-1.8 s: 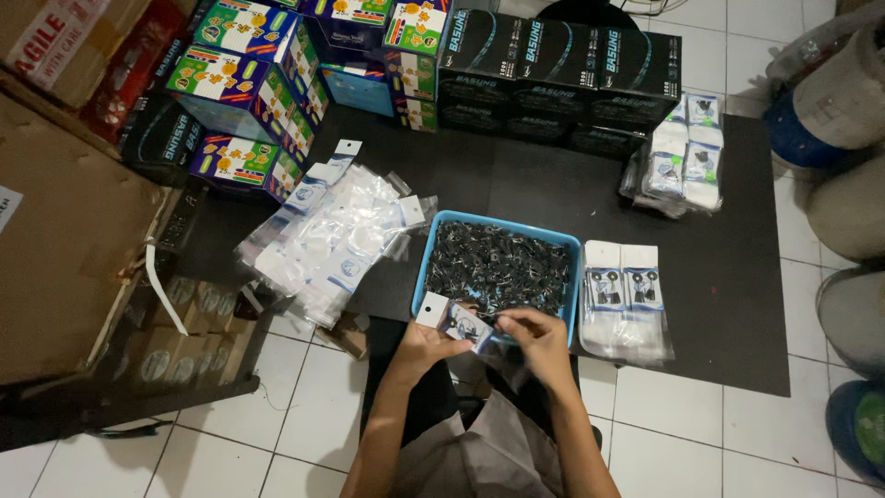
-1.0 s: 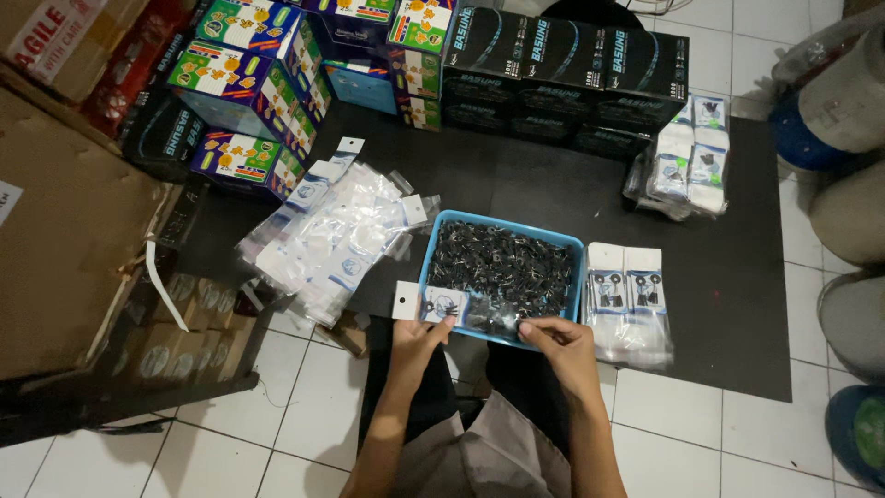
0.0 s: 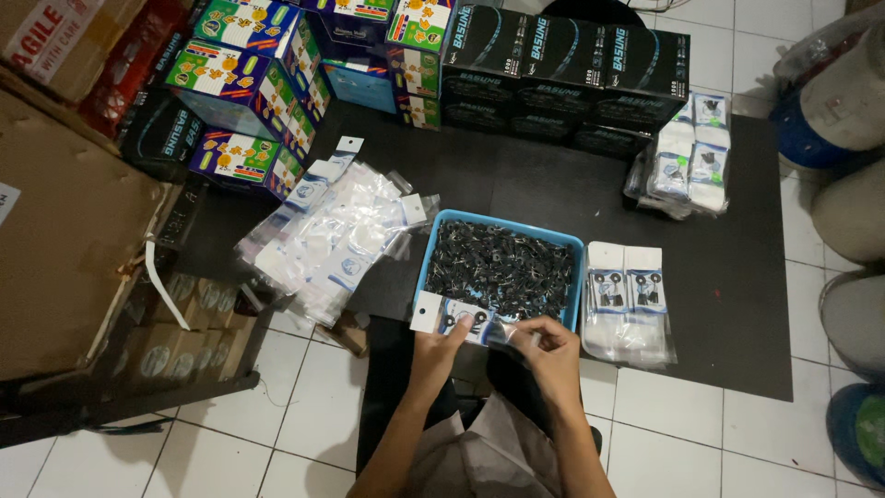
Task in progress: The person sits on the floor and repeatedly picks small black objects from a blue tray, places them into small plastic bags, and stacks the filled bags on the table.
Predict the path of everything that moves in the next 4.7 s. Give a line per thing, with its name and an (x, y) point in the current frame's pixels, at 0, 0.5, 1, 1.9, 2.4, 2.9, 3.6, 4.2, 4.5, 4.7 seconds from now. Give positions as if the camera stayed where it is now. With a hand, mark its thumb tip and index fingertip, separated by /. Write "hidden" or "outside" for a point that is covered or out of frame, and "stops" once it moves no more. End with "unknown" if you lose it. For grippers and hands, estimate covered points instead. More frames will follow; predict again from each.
clear plastic bag with white and blue header card: (477, 325) (477, 328) (481, 331) (479, 330) (484, 333) (485, 335) (491, 336) (496, 337) (531, 335) (565, 348)
left hand: (471, 318)/(438, 293) (472, 339)/(451, 307) (480, 335)/(459, 297) (473, 345)/(452, 309) (473, 350)/(451, 315) (478, 347)/(456, 309) (473, 338)/(469, 347) (485, 330)/(476, 339) (520, 320)/(507, 333) (562, 329)/(538, 341)
right hand: (503, 331)/(513, 323) (500, 335)/(516, 330) (506, 341)/(511, 325) (506, 344)/(506, 332) (508, 339)/(510, 328) (505, 339)/(508, 326) (501, 337)/(506, 329) (505, 339)/(511, 328) (583, 362)/(555, 336) (620, 360)/(580, 346)

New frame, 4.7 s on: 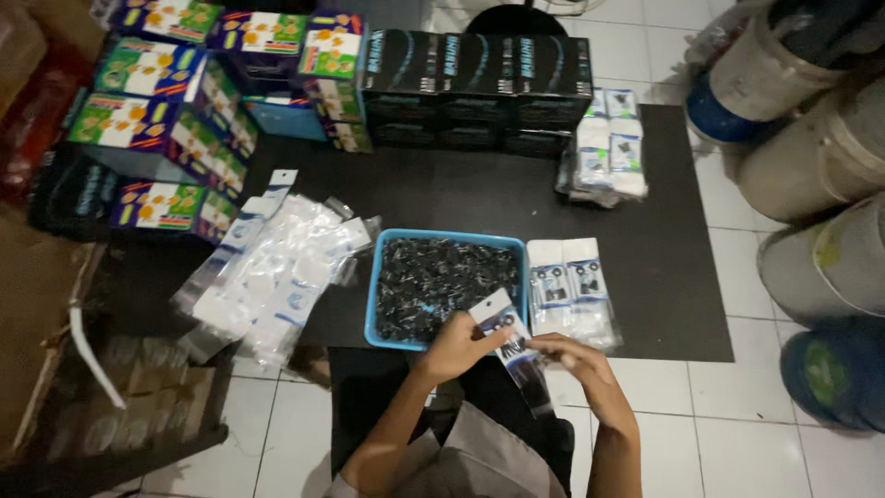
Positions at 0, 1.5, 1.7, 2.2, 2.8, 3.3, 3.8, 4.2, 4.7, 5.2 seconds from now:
clear plastic bag with white and blue header card: (513, 350) (587, 294) stops
clear plastic bag with white and blue header card: hidden hidden hidden (299, 305) (395, 313) (418, 320) (432, 332) (435, 335) (423, 343) (412, 336)
left hand: (510, 331)/(489, 346) (443, 315)/(443, 300) (339, 326)/(336, 313) (313, 314)/(281, 285) (388, 310)/(399, 289) (415, 319)/(415, 286) (432, 332)/(439, 309) (438, 339)/(448, 314) (441, 360)/(431, 330) (427, 353)/(412, 320)
right hand: (563, 353)/(528, 346) (507, 318)/(503, 306) (436, 336)/(431, 329) (416, 337)/(408, 328) (421, 347)/(417, 328) (464, 327)/(458, 331) (459, 345)/(449, 331) (460, 350)/(445, 331) (488, 332)/(473, 334) (473, 335)/(472, 317)

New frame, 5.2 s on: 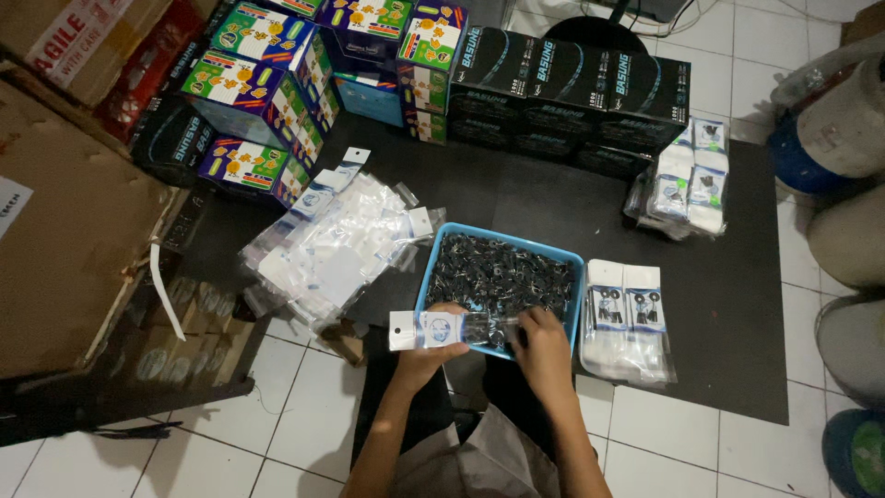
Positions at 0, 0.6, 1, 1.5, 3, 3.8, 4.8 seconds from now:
clear plastic bag with white and blue header card: (456, 329) (464, 331) (465, 330) (480, 333) (483, 330) (490, 331) (496, 333)
left hand: (469, 348)/(459, 313) (475, 353)/(468, 316) (477, 349)/(467, 311) (494, 356)/(486, 314) (498, 350)/(489, 314) (480, 338)/(477, 326) (484, 347)/(473, 320)
right hand: (514, 340)/(515, 322) (531, 318)/(546, 296) (534, 325)/(541, 317) (509, 346)/(517, 334) (496, 343)/(521, 332) (505, 350)/(530, 333) (502, 347)/(506, 331)

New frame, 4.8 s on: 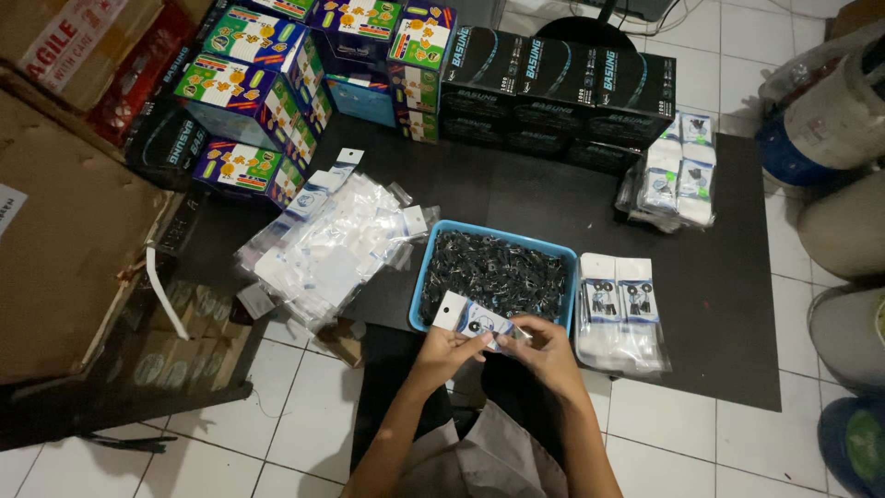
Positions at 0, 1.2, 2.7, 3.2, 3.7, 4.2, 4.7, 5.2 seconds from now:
clear plastic bag with white and blue header card: (492, 329) (498, 337) (477, 321) (477, 319) stops
left hand: (481, 344)/(469, 318) (487, 332)/(492, 329) (460, 322)/(440, 291) (462, 316)/(454, 294) (458, 329)/(448, 309) (465, 324)/(467, 323) (459, 313)/(454, 311) (464, 309)/(459, 294)
right hand: (499, 342)/(502, 326) (489, 337)/(499, 327) (509, 329)/(510, 318) (514, 324)/(511, 307) (545, 310)/(564, 299) (537, 306)/(556, 291) (522, 327)/(519, 309) (521, 335)/(536, 311)

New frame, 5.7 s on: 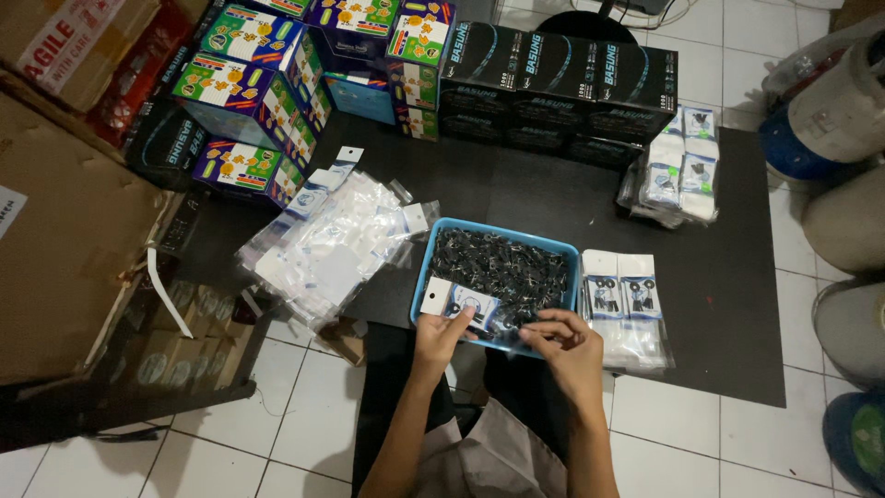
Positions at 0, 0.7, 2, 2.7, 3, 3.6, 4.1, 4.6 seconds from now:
clear plastic bag with white and blue header card: (483, 313) (496, 321) (503, 328) (502, 335) (502, 337) (509, 343) (583, 374) (625, 305)
left hand: (464, 321)/(458, 305) (487, 322)/(477, 297) (498, 327)/(485, 335) (495, 336)/(483, 344) (488, 323)/(482, 305) (495, 331)/(488, 305) (586, 347)/(596, 305) (617, 283)/(627, 236)
right hand: (517, 335)/(538, 314) (516, 327)/(545, 320) (512, 328)/(525, 313) (505, 333)/(513, 333) (506, 338)/(510, 338) (519, 348)/(514, 336) (619, 430)/(592, 374) (626, 315)/(625, 302)

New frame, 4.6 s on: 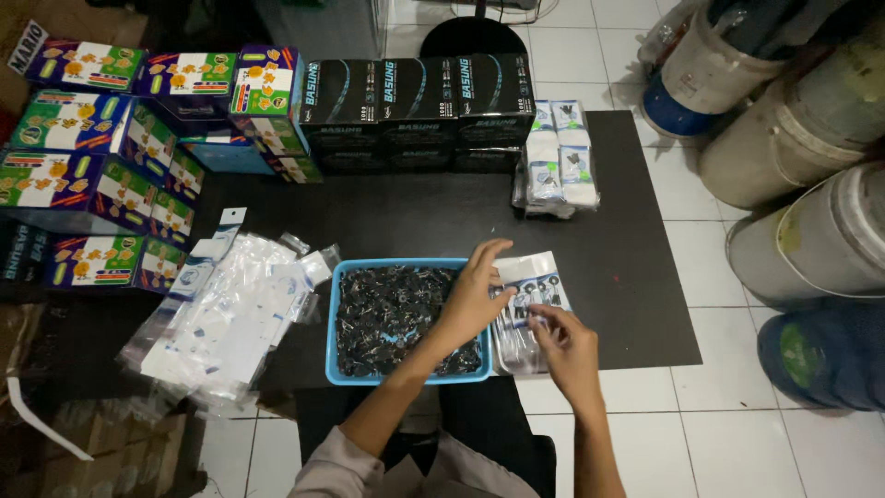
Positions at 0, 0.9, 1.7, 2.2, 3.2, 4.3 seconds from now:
clear plastic bag with white and blue header card: hidden hidden (231, 338) (216, 365) (362, 384) (373, 376)
left hand: (514, 294)/(512, 246) (261, 374)/(254, 359) (275, 351)/(255, 331) (227, 374)/(233, 363) (365, 408)/(359, 369) (380, 386)/(376, 361)
right hand: (530, 322)/(528, 309) (378, 366)/(373, 357) (350, 371)/(344, 355) (351, 373)/(347, 361) (408, 382)/(414, 397) (416, 396)/(402, 374)

